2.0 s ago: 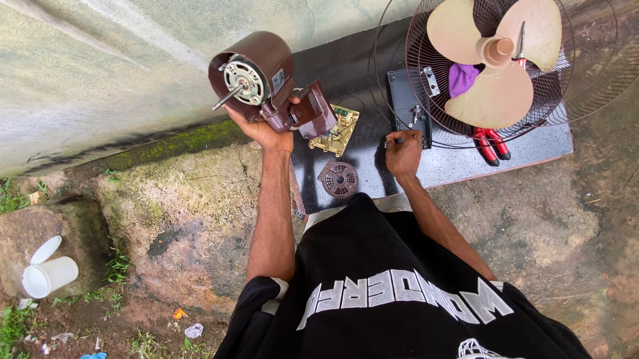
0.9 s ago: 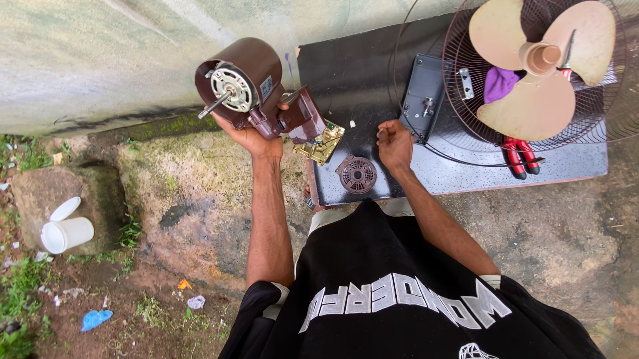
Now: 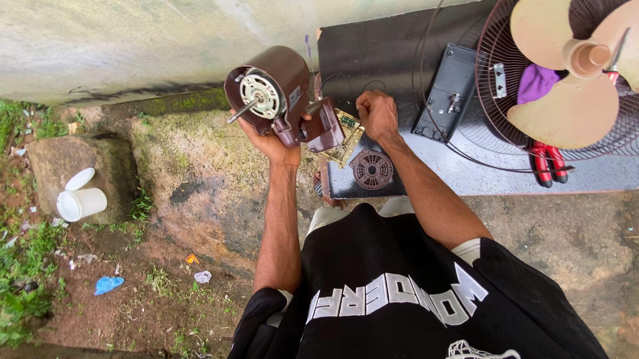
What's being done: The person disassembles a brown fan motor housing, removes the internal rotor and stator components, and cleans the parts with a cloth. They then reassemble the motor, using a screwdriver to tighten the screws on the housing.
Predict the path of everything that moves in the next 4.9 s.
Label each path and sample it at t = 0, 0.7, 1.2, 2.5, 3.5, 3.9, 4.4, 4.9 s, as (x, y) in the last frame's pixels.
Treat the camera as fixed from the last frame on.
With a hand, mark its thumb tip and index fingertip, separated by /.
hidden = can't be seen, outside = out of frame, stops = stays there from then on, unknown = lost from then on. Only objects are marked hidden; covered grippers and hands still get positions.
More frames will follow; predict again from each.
brown fan motor housing with attached circuit board: (272, 92) (275, 100) (275, 97) (271, 106) (327, 113) (325, 116) (320, 114) (333, 120)
round brown vented motor cover: (372, 170) (372, 170) (372, 170) (374, 171) (388, 141) (380, 143) (383, 148) (367, 162)
left hand: (235, 117)/(258, 85) (237, 129)/(256, 103) (239, 127)/(260, 97) (239, 134)/(263, 103) (292, 129)/(323, 109) (290, 130)/(319, 110) (287, 131)/(317, 110) (297, 133)/(323, 108)
right hand: (361, 106)/(359, 103) (357, 98)/(354, 96) (371, 93)/(366, 85) (385, 165)/(383, 169) (402, 128)/(396, 124) (382, 128)/(384, 126) (376, 131)/(382, 123) (365, 123)/(371, 89)

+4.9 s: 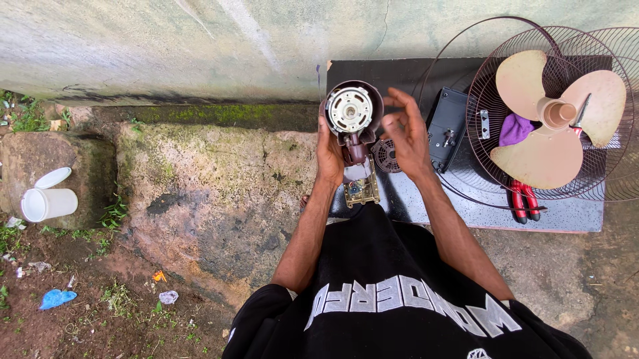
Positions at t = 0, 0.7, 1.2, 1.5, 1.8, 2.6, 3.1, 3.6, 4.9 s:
brown fan motor housing with attached circuit board: (352, 116) (354, 119) (354, 121) (352, 124) (348, 129) (340, 123) (333, 130) (332, 138) (331, 138)
left hand: (320, 122)/(344, 106) (320, 118)/(330, 98) (323, 110)/(345, 102) (324, 113)/(344, 106) (319, 111)/(338, 104) (306, 108)/(335, 102) (299, 115)/(328, 108) (298, 123)/(326, 119) (298, 124)/(325, 119)
right hand: (385, 117)/(391, 91) (347, 139)/(368, 103) (351, 142)/(370, 108) (348, 144)/(368, 110) (341, 148)/(361, 112) (359, 131)/(358, 104) (413, 119)/(414, 113) (386, 140)/(390, 134) (386, 141)/(386, 137)

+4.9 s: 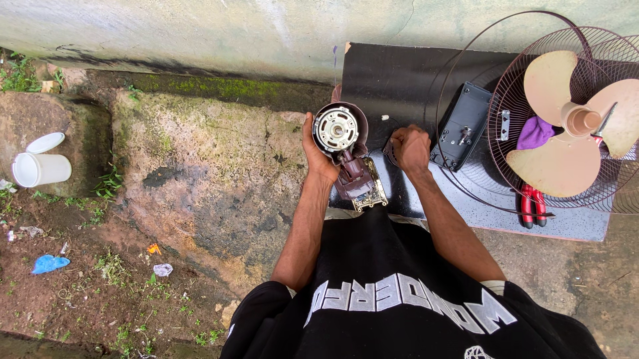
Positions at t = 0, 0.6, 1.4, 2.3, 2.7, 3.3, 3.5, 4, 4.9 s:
round brown vented motor cover: (392, 152) (392, 152) (392, 152) (392, 152) (392, 152) (392, 152) (392, 152) (392, 152) (397, 136)
right hand: (395, 139)/(395, 134) (396, 110)/(392, 108) (397, 94)/(395, 92) (398, 119)/(397, 111) (395, 104)/(398, 100) (388, 94)/(389, 91) (387, 95)/(387, 90) (387, 94)/(393, 84) (386, 160)/(413, 113)

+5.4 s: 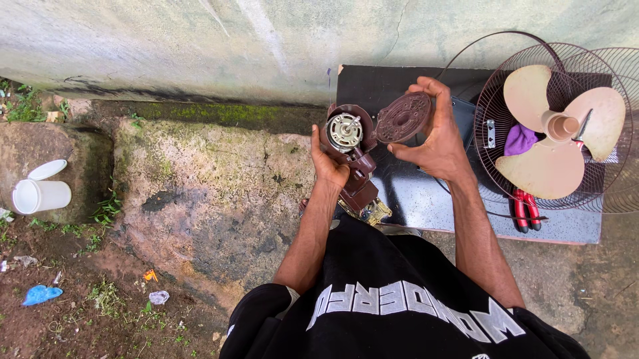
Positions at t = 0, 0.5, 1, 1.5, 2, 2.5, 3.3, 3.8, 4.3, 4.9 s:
brown fan motor housing with attached circuit board: (348, 135) (346, 135) (350, 137) (351, 137) (351, 138) (356, 134) (358, 130) (360, 129) (360, 127) (358, 125)
round brown vented motor cover: (403, 118) (375, 127) (363, 132) (367, 132) (365, 133) (373, 128) (385, 121) (378, 123) (376, 120) (371, 119)
left hand: (313, 128)/(338, 123) (319, 126)/(338, 121) (325, 125)/(344, 121) (326, 125)/(343, 121) (328, 124)/(349, 119) (331, 119)/(345, 113) (339, 120)/(336, 120) (339, 118)/(343, 113) (338, 118)/(343, 111) (332, 117)/(344, 112)
right hand: (388, 149)/(419, 79) (362, 158)/(382, 94) (347, 163)/(372, 106) (350, 159)/(374, 107) (349, 163)/(376, 105) (351, 160)/(388, 99) (368, 148)/(397, 97) (358, 159)/(386, 98) (372, 154)/(389, 101) (362, 155)/(387, 111)

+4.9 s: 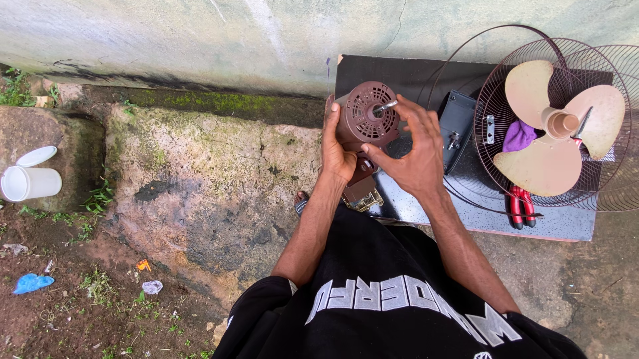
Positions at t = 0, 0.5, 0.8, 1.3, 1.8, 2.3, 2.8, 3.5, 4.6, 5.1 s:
round brown vented motor cover: (373, 112) (372, 112) (374, 111) (374, 111) (373, 111) (374, 107) (375, 105) (376, 106) (359, 107) (358, 106)
left hand: (333, 109)/(344, 105) (331, 107)/(341, 100) (332, 108)/(338, 100) (332, 109)/(340, 103) (334, 112)/(337, 103) (365, 128)/(334, 106) (366, 129)/(333, 101) (367, 129)/(331, 102) (350, 132)/(338, 105) (347, 130)/(347, 106)
right hand: (364, 150)/(391, 104) (364, 156)/(386, 110) (364, 153)/(387, 108) (364, 153)/(386, 109) (365, 152)/(383, 115) (367, 143)/(385, 106) (368, 145)/(388, 108) (366, 144)/(389, 110) (354, 148)/(390, 122) (350, 145)/(392, 121)

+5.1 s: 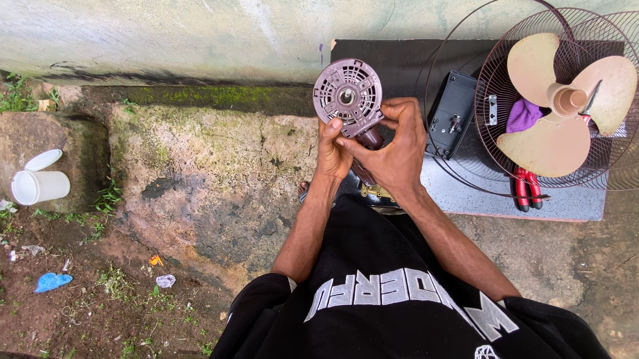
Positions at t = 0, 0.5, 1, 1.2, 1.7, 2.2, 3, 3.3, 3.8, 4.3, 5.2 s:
brown fan motor housing with attached circuit board: (348, 103) (352, 104) (348, 106) (341, 106) (341, 107) (338, 107) (359, 108) (362, 107) (364, 106) (355, 104) (357, 100)
round brown vented motor cover: (347, 97) (352, 97) (347, 101) (338, 101) (333, 111) (331, 110) (360, 102) (364, 103) (366, 101) (362, 101) (385, 110)
left hand: (338, 122)/(338, 96) (342, 122)/(334, 99) (337, 128)/(343, 104) (327, 126)/(339, 102) (320, 135)/(341, 106) (318, 134)/(337, 106) (347, 128)/(341, 87) (346, 127)/(332, 84) (349, 126)/(331, 86) (316, 114)/(327, 85) (363, 126)/(321, 80)
right hand: (341, 138)/(382, 111) (347, 137)/(385, 112) (345, 145)/(378, 120) (365, 127)/(373, 120) (361, 136)/(378, 86) (357, 138)/(373, 85) (359, 135)/(376, 90) (356, 134)/(374, 98) (357, 133)/(374, 100) (341, 140)/(382, 68) (353, 141)/(396, 73)

